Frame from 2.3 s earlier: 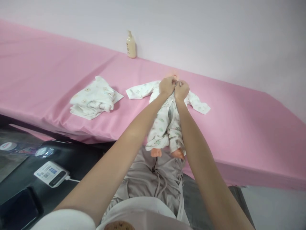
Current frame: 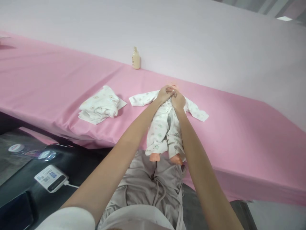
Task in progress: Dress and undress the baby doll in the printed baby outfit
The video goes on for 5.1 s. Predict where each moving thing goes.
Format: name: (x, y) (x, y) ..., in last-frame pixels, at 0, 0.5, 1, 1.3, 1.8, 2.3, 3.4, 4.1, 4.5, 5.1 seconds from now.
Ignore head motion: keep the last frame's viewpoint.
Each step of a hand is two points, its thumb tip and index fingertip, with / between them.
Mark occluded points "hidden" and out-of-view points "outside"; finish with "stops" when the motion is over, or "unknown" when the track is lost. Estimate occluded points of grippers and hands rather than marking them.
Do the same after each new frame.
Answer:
left hand: (173, 93)/(173, 90) (171, 92)/(175, 90) (171, 96)/(172, 98) (170, 98)/(173, 98) (174, 99)/(174, 99) (175, 98)/(176, 98) (171, 103)/(174, 98) (169, 106)/(171, 105) (169, 105)/(170, 104) (174, 103)/(174, 103)
right hand: (174, 94)/(173, 90) (173, 97)/(171, 98) (174, 99)/(174, 96) (178, 97)/(176, 98) (179, 97)/(178, 98) (179, 99)/(176, 98) (178, 98)/(178, 103) (179, 104)/(177, 105) (180, 105)/(176, 103) (175, 103)/(178, 98)

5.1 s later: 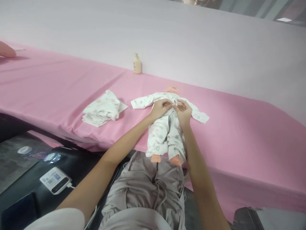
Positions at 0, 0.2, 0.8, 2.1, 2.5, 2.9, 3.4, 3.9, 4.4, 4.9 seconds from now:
left hand: (173, 105)/(173, 105) (173, 106)/(174, 105) (171, 106)/(174, 106) (171, 106)/(171, 108) (169, 108)/(171, 106) (170, 110)/(171, 105) (171, 109)/(171, 106) (169, 109)/(171, 106) (170, 109)/(170, 105) (171, 107)/(165, 103)
right hand: (174, 105)/(177, 101) (175, 106)/(177, 100) (174, 109)/(175, 100) (171, 108)/(171, 107) (172, 110)/(170, 108) (171, 108)/(170, 108) (173, 108)/(171, 107) (171, 110)/(171, 107) (170, 111)/(172, 106) (172, 108)/(175, 107)

